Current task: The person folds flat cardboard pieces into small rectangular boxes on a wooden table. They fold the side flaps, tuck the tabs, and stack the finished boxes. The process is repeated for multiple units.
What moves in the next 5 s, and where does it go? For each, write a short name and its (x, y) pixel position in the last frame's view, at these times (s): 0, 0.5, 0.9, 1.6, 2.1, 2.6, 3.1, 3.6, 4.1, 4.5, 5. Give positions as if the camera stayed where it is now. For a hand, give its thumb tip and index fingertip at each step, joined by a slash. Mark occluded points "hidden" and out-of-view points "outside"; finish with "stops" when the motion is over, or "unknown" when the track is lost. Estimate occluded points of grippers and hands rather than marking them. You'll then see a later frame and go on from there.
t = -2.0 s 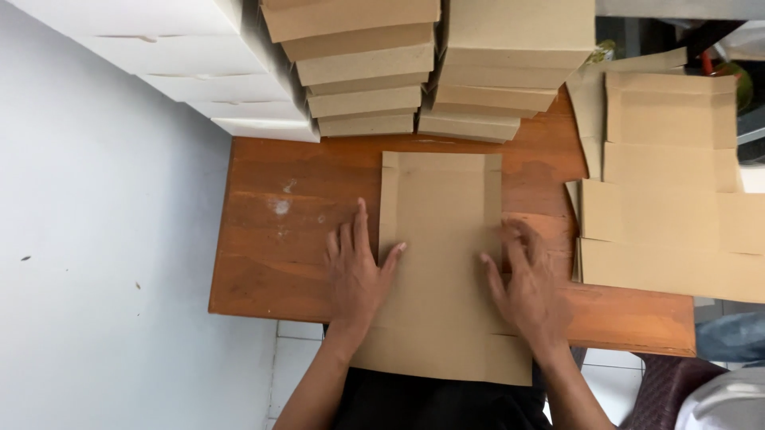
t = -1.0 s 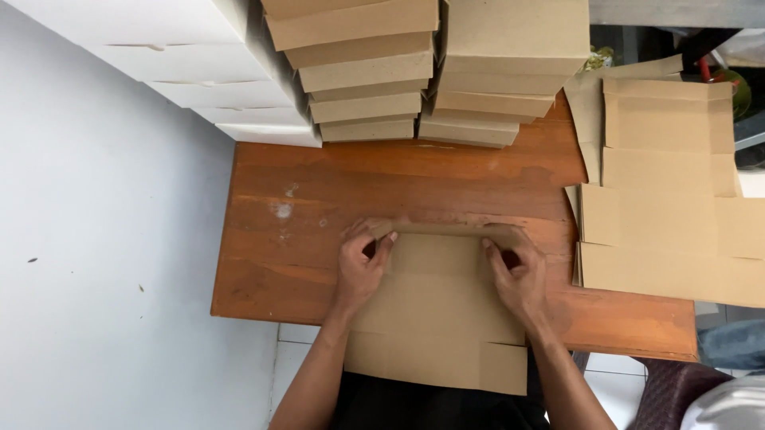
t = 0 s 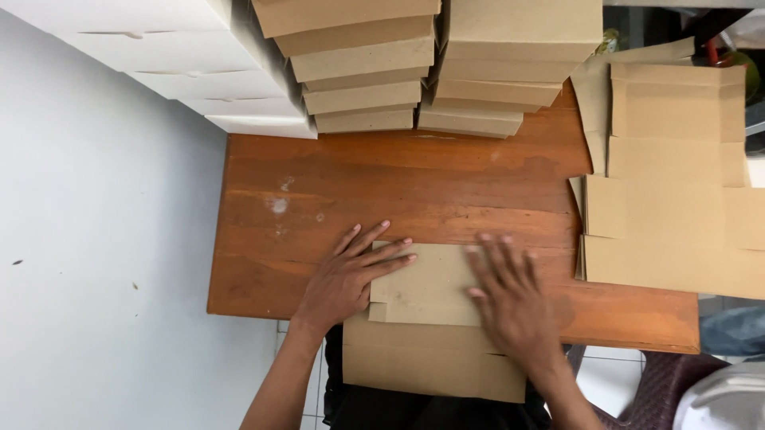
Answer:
brown cardboard box blank: (430, 311) (427, 311) (437, 309) (432, 290) (429, 287) (430, 289) (435, 286) (430, 291) (430, 292) (434, 288) (437, 287)
left hand: (361, 273)/(413, 255) (362, 277)/(412, 253) (386, 251)/(382, 261) (414, 244)/(398, 213) (412, 243)/(413, 207) (382, 239)/(382, 219) (406, 211)/(394, 158) (388, 193)/(405, 190) (420, 223)/(424, 200) (420, 227)/(414, 204) (413, 225)/(380, 180)
right hand: (468, 291)/(470, 246) (426, 301)/(423, 256) (498, 294)/(511, 236) (451, 248)/(466, 226) (439, 286)/(448, 237) (458, 257)/(454, 232) (477, 208)/(503, 165) (488, 200)/(480, 192) (425, 231)/(430, 194) (464, 242)/(489, 211) (477, 225)/(504, 194)

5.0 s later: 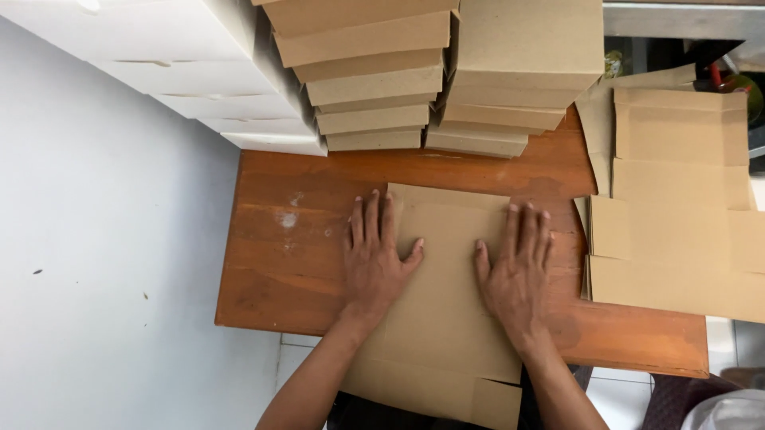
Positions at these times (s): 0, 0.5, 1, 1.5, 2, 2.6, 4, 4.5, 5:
brown cardboard box blank: (440, 303) (437, 307) (441, 304) (446, 289) (445, 284) (444, 286) (440, 283) stops
left hand: (418, 242)/(385, 197) (439, 263)/(435, 230) (418, 263)/(396, 217) (412, 263)/(381, 256) (446, 308)/(448, 266) (413, 313)/(406, 271) (433, 352)/(436, 333) (386, 334)/(376, 309) (405, 389)/(392, 325)
right hand: (480, 242)/(507, 212) (444, 267)/(459, 238) (466, 275)/(494, 232) (475, 277)/(513, 270) (449, 305)/(451, 271) (489, 302)/(509, 267) (449, 350)/(448, 315) (488, 342)/(527, 311) (465, 384)/(473, 337)

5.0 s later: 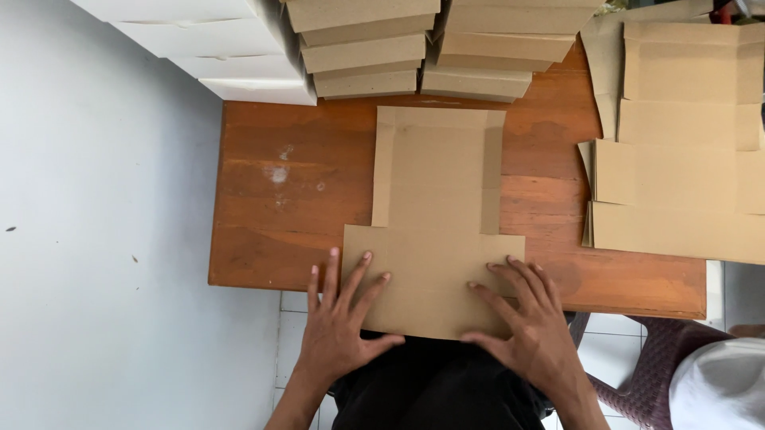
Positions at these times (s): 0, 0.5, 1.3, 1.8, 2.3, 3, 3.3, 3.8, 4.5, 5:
brown cardboard box blank: (436, 227) (434, 222) (440, 219) (443, 222) (445, 220) (442, 212) (442, 207) (444, 215) (452, 216) (452, 215)
left hand: (405, 338)/(390, 275) (379, 272)/(372, 244) (413, 276)/(389, 235) (393, 327)/(371, 307) (387, 316)/(373, 310) (387, 283)/(368, 244) (388, 266)/(373, 233) (382, 308)/(353, 280) (444, 292)/(446, 255) (433, 291)/(442, 256)
right hand: (465, 332)/(473, 285) (483, 275)/(502, 251) (482, 289)/(514, 242) (521, 320)/(511, 305) (514, 325)/(532, 309) (506, 292)/(522, 268) (505, 273)/(520, 250) (501, 324)/(517, 308) (450, 286)/(450, 249) (495, 294)/(501, 261)

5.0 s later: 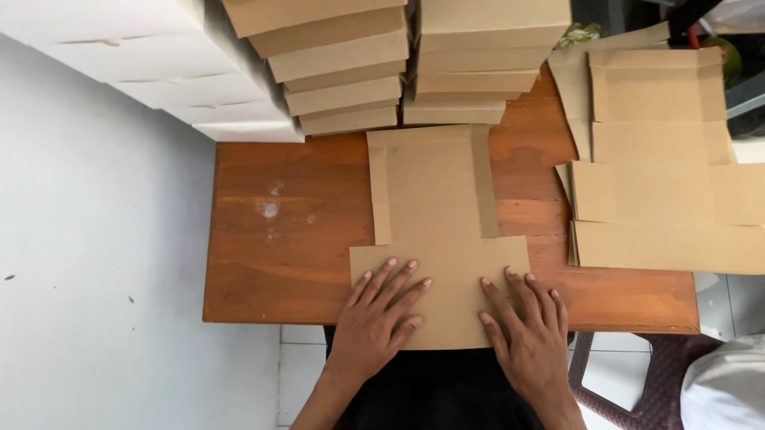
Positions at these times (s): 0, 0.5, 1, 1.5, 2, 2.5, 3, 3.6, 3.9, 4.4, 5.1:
brown cardboard box blank: (436, 239) (444, 247) (437, 255) (434, 267) (436, 261) (437, 255) (436, 247) (439, 236) (436, 228) stops
left hand: (421, 315)/(429, 280) (425, 326)/(434, 291) (423, 329)/(432, 295) (419, 334)/(428, 301) (420, 332)/(428, 300) (434, 374)/(434, 306) (403, 324)/(409, 282) (413, 295)/(418, 266) (412, 290)/(416, 262) (411, 289)/(416, 260) (422, 289)/(420, 269)
right hand: (484, 316)/(487, 282) (440, 300)/(434, 261) (477, 300)/(481, 262) (474, 305)/(477, 267) (506, 329)/(510, 294) (474, 350)/(474, 318) (488, 315)/(490, 290) (423, 310)/(422, 271) (476, 316)/(475, 275) (432, 293)/(427, 257) (471, 285)/(485, 255)

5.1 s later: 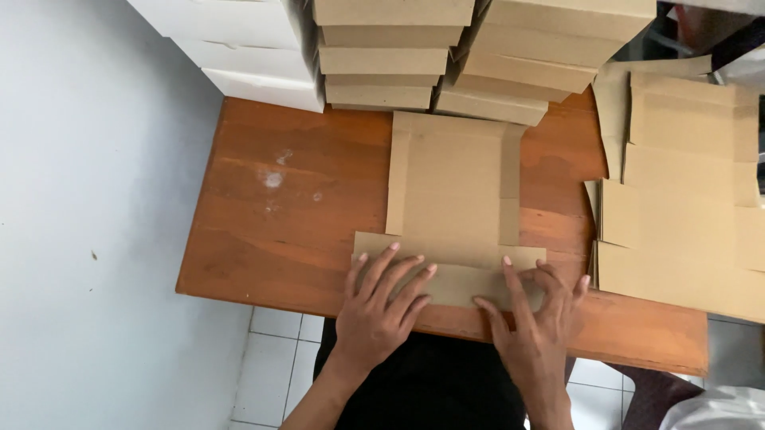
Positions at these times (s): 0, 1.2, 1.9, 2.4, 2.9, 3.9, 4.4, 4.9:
left hand: (429, 291)/(432, 268) (406, 333)/(410, 314) (391, 357)/(396, 323) (383, 314)/(382, 282) (436, 312)/(441, 289) (439, 315)/(442, 274) (451, 360)/(465, 348) (423, 350)/(401, 289)
right hand: (480, 295)/(504, 264) (440, 319)/(437, 275) (533, 322)/(545, 281) (537, 329)/(541, 292) (452, 328)/(450, 287) (453, 314)/(458, 269) (455, 313)/(461, 271) (496, 313)/(504, 278)

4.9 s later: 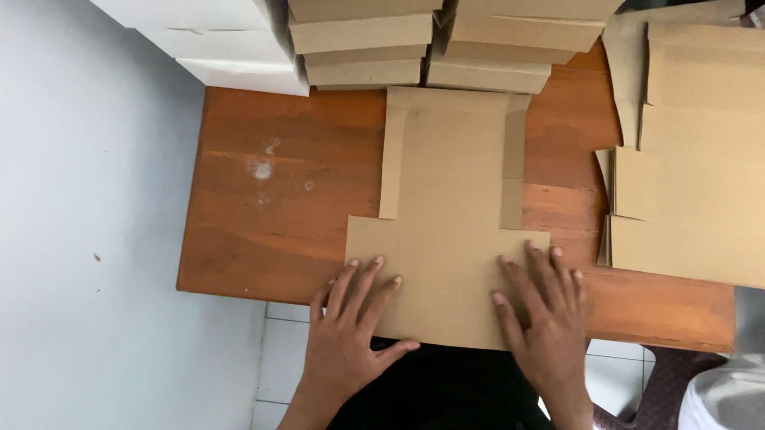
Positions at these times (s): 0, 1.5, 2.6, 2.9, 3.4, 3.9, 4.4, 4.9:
brown cardboard box blank: (449, 222) (446, 211) (443, 202) (445, 202) (445, 203) (447, 204) (445, 209) (440, 215)
left hand: (420, 340)/(395, 279) (342, 296)/(342, 244) (403, 238)/(367, 200) (396, 236)/(372, 199) (394, 235)/(377, 196) (391, 235)/(387, 199) (389, 242)/(388, 204) (395, 253)/(396, 213)
right hand: (497, 299)/(505, 262) (540, 294)/(577, 276) (516, 244)/(519, 267) (511, 248)/(517, 257) (511, 253)/(517, 246) (516, 255)/(523, 227) (507, 262)/(517, 215) (491, 274)/(487, 234)

